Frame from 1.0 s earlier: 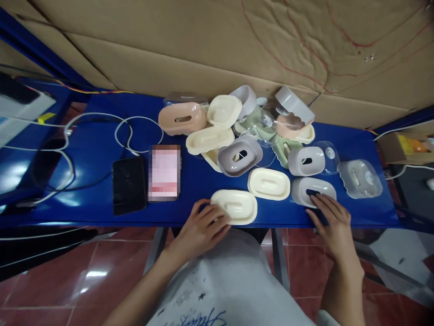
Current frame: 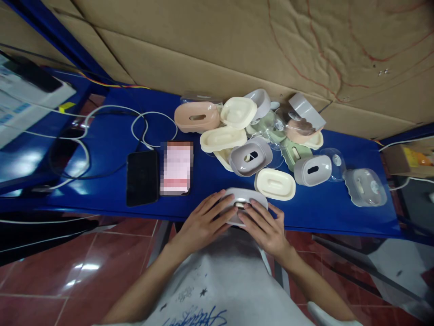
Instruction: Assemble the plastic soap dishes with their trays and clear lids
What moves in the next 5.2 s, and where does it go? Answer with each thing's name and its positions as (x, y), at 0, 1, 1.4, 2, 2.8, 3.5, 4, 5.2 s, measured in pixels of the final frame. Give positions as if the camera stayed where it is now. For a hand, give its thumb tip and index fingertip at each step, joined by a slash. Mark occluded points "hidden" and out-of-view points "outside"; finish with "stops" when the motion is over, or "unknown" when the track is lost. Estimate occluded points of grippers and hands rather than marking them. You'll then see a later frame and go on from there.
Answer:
grey slotted soap dish body: (243, 206) (241, 207) (236, 202) (240, 200) (238, 208) (241, 210) (323, 215) (347, 205)
clear lid with sticker: hidden hidden hidden (304, 174) (238, 207) (241, 208) (324, 214) (348, 203)
cream soap dish tray: (275, 184) (275, 184) (275, 184) (275, 184) (275, 184) (275, 184) (275, 184) (250, 181)
grey slotted soap dish body: (252, 156) (252, 156) (252, 156) (252, 156) (252, 156) (252, 156) (242, 167) (262, 201)
left hand: (229, 220)/(237, 209) (228, 223)/(236, 214) (225, 217)/(231, 209) (229, 213)/(237, 200) (229, 225)/(234, 202) (229, 227)/(231, 209) (228, 202)/(240, 190) (240, 188)/(245, 190)
right hand: (246, 222)/(237, 216) (247, 229)/(242, 215) (274, 172)/(271, 166) (327, 170)/(323, 164) (244, 223)/(235, 209) (243, 225)/(235, 214) (308, 227)/(334, 221) (268, 217)/(267, 205)

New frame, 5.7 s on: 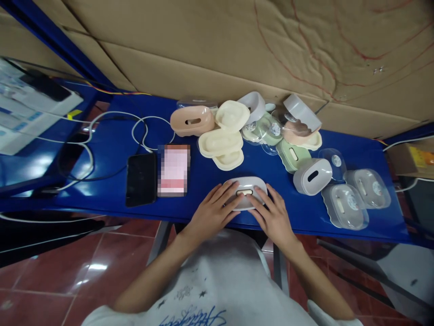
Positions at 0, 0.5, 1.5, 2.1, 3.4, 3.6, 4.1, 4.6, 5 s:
grey slotted soap dish body: (245, 193) (235, 193) (239, 199) (239, 201) (355, 149) (350, 146) stops
clear lid with sticker: (269, 131) (269, 131) (240, 196) (240, 199) (355, 147) (350, 144) stops
green slotted soap dish body: (293, 155) (293, 155) (293, 155) (293, 155) (293, 155) (293, 155) (281, 165) (262, 180) (258, 177)
cream soap dish tray: hidden hidden hidden hidden hidden hidden (269, 165) (265, 195) (244, 182)
left hand: (239, 210)/(247, 194) (229, 210)/(236, 198) (230, 215)/(231, 181) (230, 216)/(233, 192) (241, 213)/(247, 203) (241, 213)/(246, 204) (247, 212)/(255, 201) (255, 201)/(266, 189) (251, 206)/(257, 201)
right hand: (251, 211)/(245, 196) (280, 159)/(291, 145) (256, 221)/(252, 205) (255, 219)/(246, 212) (344, 158)/(369, 142) (343, 155)/(363, 142) (285, 188)/(280, 175) (273, 202)/(267, 194) (263, 202)/(259, 182)

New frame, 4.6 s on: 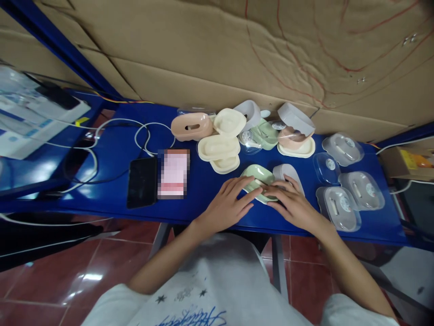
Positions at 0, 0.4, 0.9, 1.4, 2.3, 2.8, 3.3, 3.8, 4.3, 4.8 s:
green slotted soap dish body: (258, 182) (254, 179) (264, 173) (245, 191) (232, 205) (233, 201) (228, 198) (224, 199) (227, 197) (233, 200)
cream soap dish tray: (261, 197) (241, 184) (246, 197) (232, 211) hidden hidden hidden hidden hidden hidden
clear lid with sticker: (250, 140) (250, 140) (250, 140) (250, 140) (250, 140) (255, 139) (265, 177) (230, 198) (232, 196) (236, 198)
left hand: (252, 202)/(262, 190) (247, 208)/(253, 202) (242, 213)/(248, 207) (222, 220)/(228, 208) (223, 220)/(230, 212) (226, 215)/(233, 206) (226, 215)/(230, 197) (225, 215)/(226, 195) (227, 216)/(225, 189) (228, 215)/(230, 191)
right hand: (269, 203)/(263, 195) (259, 204)/(255, 184) (276, 191)/(267, 181) (258, 209)/(251, 200) (245, 227)/(232, 219) (254, 144)/(270, 130) (285, 176)/(282, 165) (237, 219)/(226, 199) (235, 216)/(224, 198) (239, 218)/(231, 199)

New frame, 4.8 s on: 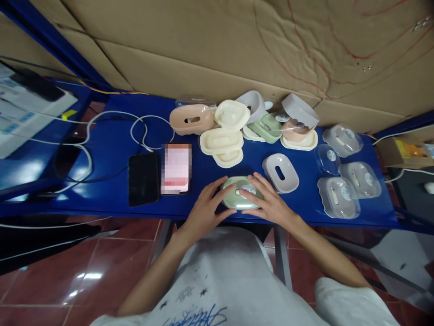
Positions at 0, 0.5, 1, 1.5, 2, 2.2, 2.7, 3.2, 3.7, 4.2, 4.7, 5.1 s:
green slotted soap dish body: (241, 193) (241, 194) (412, 178) (374, 173) (382, 174) stops
clear lid with sticker: (243, 191) (242, 192) (415, 176) (376, 172) (383, 172) stops
grey slotted soap dish body: (280, 173) (280, 173) (280, 172) (253, 186) (248, 192) (250, 187) (256, 197) (252, 182) (252, 164) (248, 168) (242, 178) (245, 178)
cream soap dish tray: (229, 158) (229, 158) (229, 158) (229, 158) (229, 158) (230, 158) (267, 172) (259, 165) (248, 181) hidden hidden hidden
left hand: (234, 208)/(236, 184) (234, 209)/(236, 185) (268, 208)/(281, 192) (257, 204)/(262, 196) (232, 194)/(243, 181) (223, 170)/(231, 160) (256, 203)/(263, 186) (238, 200)/(243, 191) (236, 178)/(248, 168) (237, 180)/(236, 156) (235, 193)/(237, 177) (218, 163)/(218, 147)
right hand: (244, 211)/(237, 193) (246, 211)/(239, 190) (399, 176)/(432, 177) (384, 175)/(387, 168) (257, 203)/(253, 183) (245, 207)/(240, 189) (272, 193)/(276, 178) (271, 193)/(268, 191) (258, 185)/(256, 174) (243, 186)/(243, 173) (249, 196)/(240, 185) (250, 196)/(244, 186)

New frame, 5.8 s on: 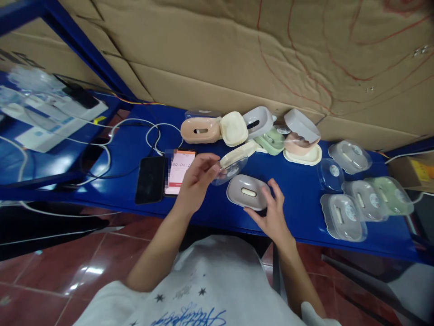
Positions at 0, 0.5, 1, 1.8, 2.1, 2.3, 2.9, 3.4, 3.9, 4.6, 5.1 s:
grey slotted soap dish body: (248, 192) (250, 193) (249, 193) (262, 197) (286, 183) stops
clear lid with sticker: (229, 169) (249, 190) (250, 190) (263, 195) (287, 181) stops
cream soap dish tray: (239, 153) (244, 162) (244, 162) (244, 162) (241, 171) (233, 182) (225, 195) (227, 191) hidden hidden hidden
peach slotted soap dish body: (201, 130) (201, 130) (201, 130) (201, 130) (201, 130) (201, 130) (211, 159) (249, 186) (233, 182) (239, 190) (240, 191)
clear lid with sticker: (203, 114) (203, 114) (203, 114) (203, 114) (203, 114) (203, 114) (203, 114) (203, 114) (203, 114) (194, 118) (238, 177)
left hand: (220, 166)/(218, 160) (234, 171)/(234, 171) (236, 205)/(247, 184) (239, 200)/(245, 180) (230, 187)/(234, 183) (223, 198)/(225, 197) (213, 211)/(215, 210) (218, 182)/(221, 173) (229, 199)/(230, 185) (200, 131)/(204, 113) (225, 193)/(241, 180)
right hand: (247, 207)/(260, 186) (251, 207)/(262, 191) (250, 211)/(255, 190) (269, 215)/(269, 197) (283, 199)/(293, 181) (248, 177)/(240, 163) (224, 175)/(220, 165) (262, 210)/(257, 198) (246, 198)/(237, 187) (247, 209)/(238, 195) (251, 207)/(267, 187)

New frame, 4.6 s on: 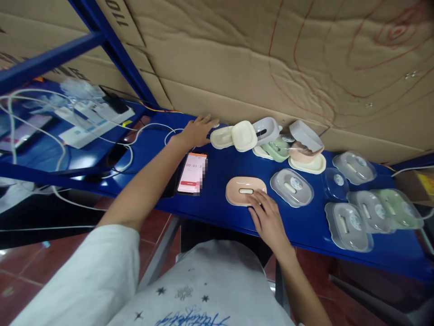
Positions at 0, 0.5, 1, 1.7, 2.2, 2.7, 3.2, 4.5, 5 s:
peach slotted soap dish body: (246, 191) (247, 191) (244, 192) (242, 196) (242, 195) (228, 166) (195, 128) stops
clear lid with sticker: (209, 125) (246, 177) (244, 190) (243, 195) (242, 193) (229, 163) (196, 125) stops
cream soap dish tray: (244, 136) (244, 136) (244, 136) (244, 136) (244, 136) (244, 136) (244, 136) (238, 197) hidden
grey slotted soap dish body: (265, 130) (265, 130) (265, 130) (265, 130) (265, 130) (265, 130) (265, 130) (245, 183) (244, 191)
left hand: (213, 137)/(218, 121) (233, 192)/(248, 181) (235, 206)/(243, 191) (234, 208)/(242, 190) (233, 206)/(240, 184) (218, 177)/(221, 155) (204, 139)/(207, 122) (230, 193)/(238, 186) (232, 202)/(237, 195)
right hand: (252, 210)/(245, 197) (256, 208)/(273, 189) (254, 209)/(253, 190) (252, 213)/(253, 194) (251, 210)/(251, 191) (251, 206)/(262, 181) (252, 204)/(251, 185) (240, 205)/(234, 189) (279, 202)/(275, 185)

